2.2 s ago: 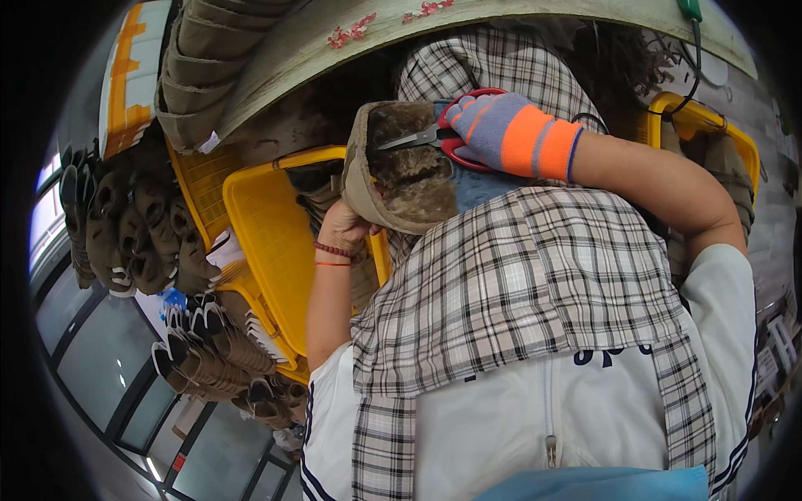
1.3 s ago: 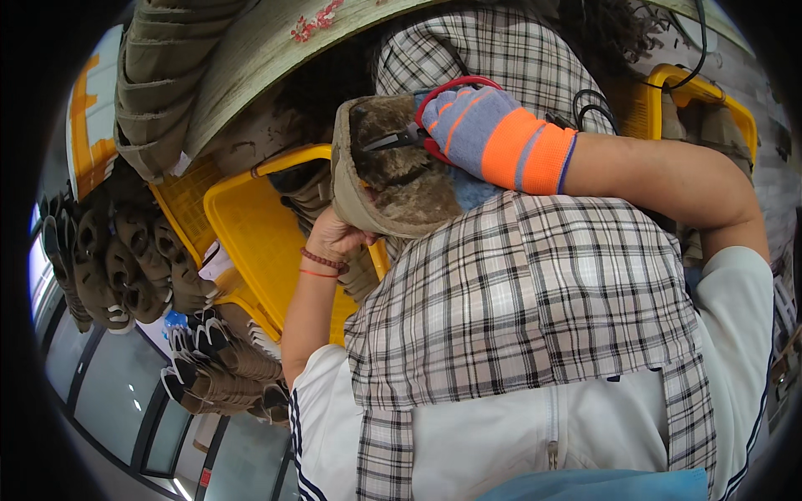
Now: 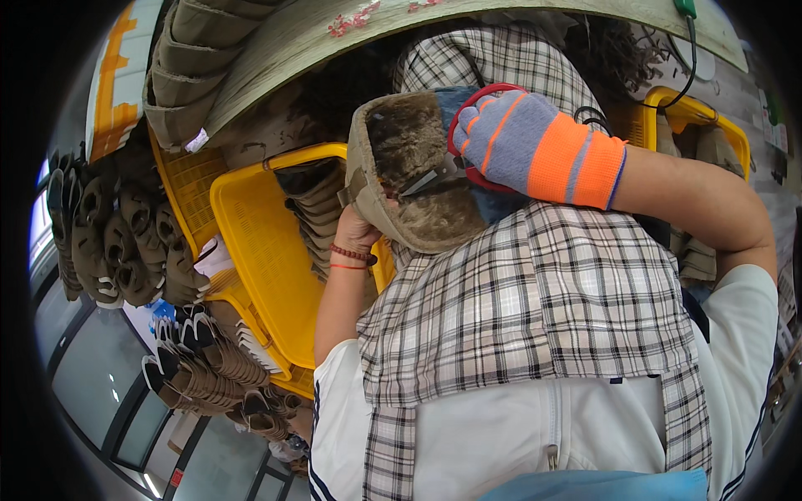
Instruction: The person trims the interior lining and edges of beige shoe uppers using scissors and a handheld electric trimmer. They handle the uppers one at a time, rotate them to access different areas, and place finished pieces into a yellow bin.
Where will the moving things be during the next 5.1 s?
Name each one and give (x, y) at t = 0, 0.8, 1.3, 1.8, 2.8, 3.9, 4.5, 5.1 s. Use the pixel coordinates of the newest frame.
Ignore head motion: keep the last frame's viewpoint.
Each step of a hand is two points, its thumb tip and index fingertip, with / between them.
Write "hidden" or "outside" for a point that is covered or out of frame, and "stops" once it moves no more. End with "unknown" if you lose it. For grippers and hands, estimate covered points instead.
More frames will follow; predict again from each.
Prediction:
red-handled scissors: (451, 167) (442, 57) hidden outside hidden (399, 76) (448, 157) (432, 179)
beige fur-lined shoe upper: (420, 169) (441, 83) outside outside outside stops
beige fur-lined shoe upper: hidden hidden hidden hidden hidden (433, 170) (419, 186) (411, 188)
left hand: (381, 202)/(381, 187) (365, 102)/(375, 67) unknown
right hand: (483, 153)/(476, 142) (432, 134)/(447, 66) outside outside unknown

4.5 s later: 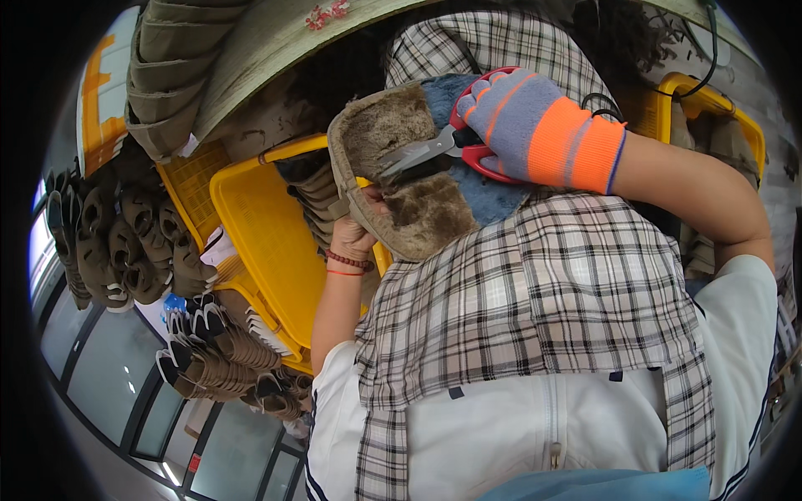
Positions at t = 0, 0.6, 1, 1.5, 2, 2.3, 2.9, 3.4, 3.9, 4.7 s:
red-handled scissors: (451, 142) (436, 166) (441, 149) (439, 108) (433, 111) (489, 54) hidden hidden hidden hidden
beige fur-lined shoe upper: (424, 169) (416, 172) (419, 169) (432, 159) (434, 156) (426, 143) hidden outside outside outside
left hand: (373, 209)/(371, 189) (373, 207)/(370, 187) (369, 206)/(370, 184) (354, 170)/(359, 155) (353, 166)/(364, 151) (320, 164)/(341, 141) unknown
right hand: (476, 150)/(473, 121) (466, 156)/(473, 146) (483, 150)/(477, 131) (472, 105)/(465, 78) (466, 107)/(463, 80) (480, 110)/(495, 67) unknown

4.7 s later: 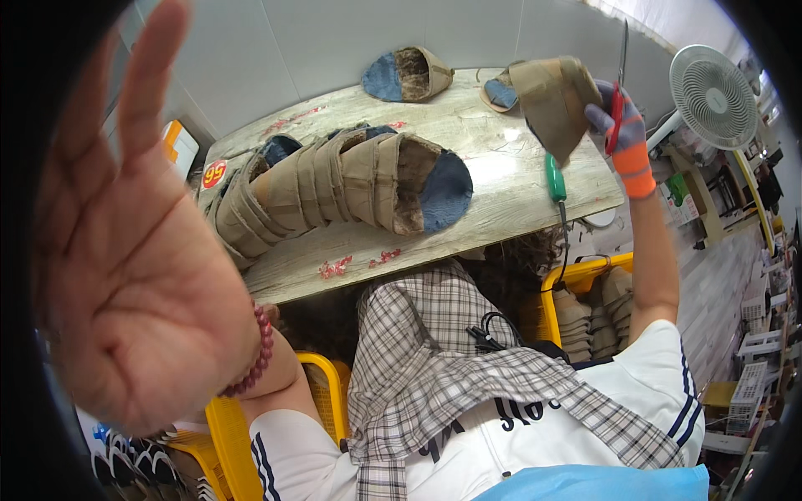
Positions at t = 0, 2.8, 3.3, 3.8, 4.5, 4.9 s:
red-handled scissors: (619, 98) (759, 217) (520, 176) (541, 169) (429, 330) (409, 360)
beige fur-lined shoe upper: (555, 105) (495, 153) (495, 153) (494, 141) (387, 359) (385, 363)
right hand: (589, 106)/(592, 86) (724, 206)/(723, 162) (506, 175)/(504, 174) (522, 164)/(518, 161) (445, 339)/(446, 321) (427, 364)/(424, 346)

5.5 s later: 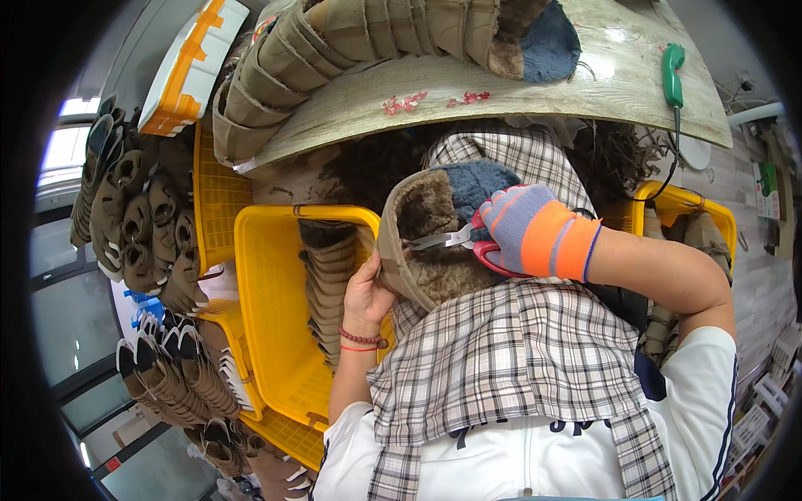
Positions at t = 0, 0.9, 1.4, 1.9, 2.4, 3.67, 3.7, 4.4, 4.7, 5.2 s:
red-handled scissors: (464, 235) (494, 228) (509, 228) (632, 103) (553, 5) hidden hidden (491, 160) (488, 149) (504, 202)
beige fur-lined shoe upper: (446, 233) (448, 232) (457, 231) (575, 117) (541, 23) (557, 43) stops
beige fur-lined shoe upper: outside outside outside outside outside (656, 5) (646, 16) (500, 232) (481, 230) (452, 229)
left hand: (372, 254)/(387, 239) (373, 253)/(388, 238) (375, 252)/(390, 237) (493, 88)/(493, 87) outside outside outside (394, 233)/(426, 237) (389, 246)/(405, 233) (400, 254)/(406, 248)
right hand: (487, 248)/(495, 226) (508, 269)/(523, 220) (512, 255)/(531, 231) (577, 109)/(591, 87) (510, 11)/outside unknown

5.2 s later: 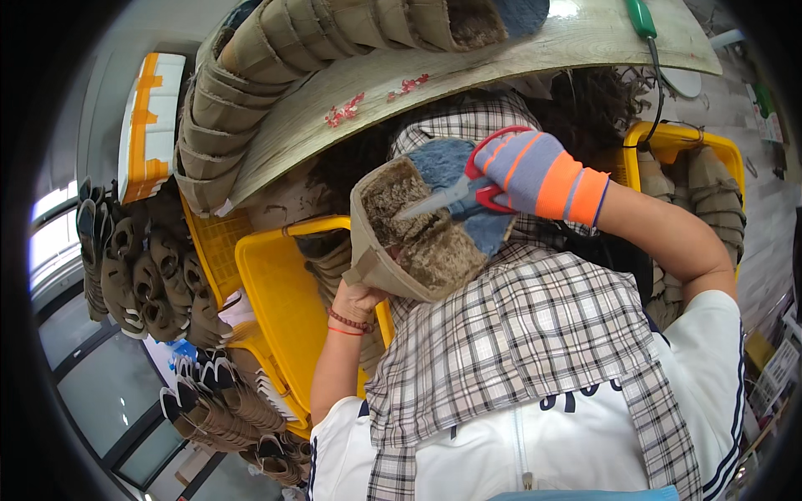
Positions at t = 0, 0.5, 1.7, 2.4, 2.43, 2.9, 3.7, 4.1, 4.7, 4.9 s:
red-handled scissors: (464, 190) (459, 198) (462, 190) (441, 181) (442, 180) (600, 11) stops
beige fur-lined shoe upper: (429, 220) (428, 233) (429, 229) (423, 236) (423, 235) (428, 222) (615, 22) outside outside outside
nested stack of beige shoe uppers: (282, 44) (282, 44) (282, 44) (282, 44) (282, 44) (282, 44) (282, 44) (282, 44) (271, 50) (261, 47)
left hand: (381, 257)/(387, 249) (376, 270)/(384, 256) (368, 257)/(372, 245) (358, 241)/(360, 225) (357, 241)/(361, 225) (361, 234)/(369, 215) outside outside (189, 210)/(197, 202) (184, 186)/(195, 170)
right hand: (485, 189)/(480, 168) (481, 197)/(479, 177) (494, 188)/(484, 164) (467, 179)/(464, 162) (468, 179)/(464, 160) (593, 18)/(611, 27) outside/(551, 5) outside outside outside

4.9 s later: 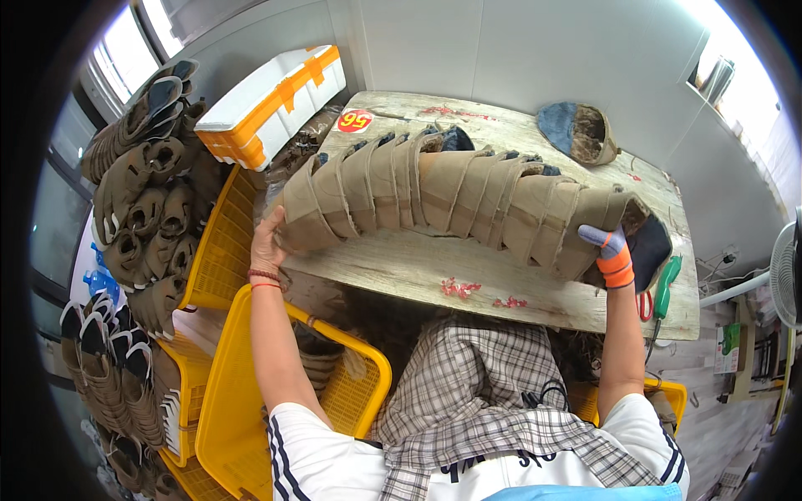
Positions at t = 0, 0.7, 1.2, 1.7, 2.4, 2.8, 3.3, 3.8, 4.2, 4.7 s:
beige fur-lined shoe upper: (624, 238) (595, 194) (605, 207) (604, 200) (632, 202) (590, 195) (526, 240) (330, 352) (365, 346) (364, 349)
nested stack of beige shoe uppers: (454, 190) (436, 173) (433, 172) (447, 195) (482, 192) (432, 189) (330, 312) (297, 442) (327, 418) (330, 417)
left hand: (277, 207)/(289, 201) (283, 198)/(301, 183) (284, 194)/(301, 181) (287, 251)/(312, 217) (288, 239)/(308, 216) (292, 216)/(317, 195) (221, 391)/(236, 347) outside (311, 493)/(310, 486) (312, 496)/(310, 500)
right hand: (582, 228)/(582, 205) (579, 198)/(577, 194) (431, 150)/(442, 151) (452, 182)/(455, 179) (600, 189)/(592, 185) (567, 188)/(557, 179) (513, 217)/(495, 201) (314, 391)/(306, 384) (346, 392)/(341, 383) (343, 387)/(365, 385)

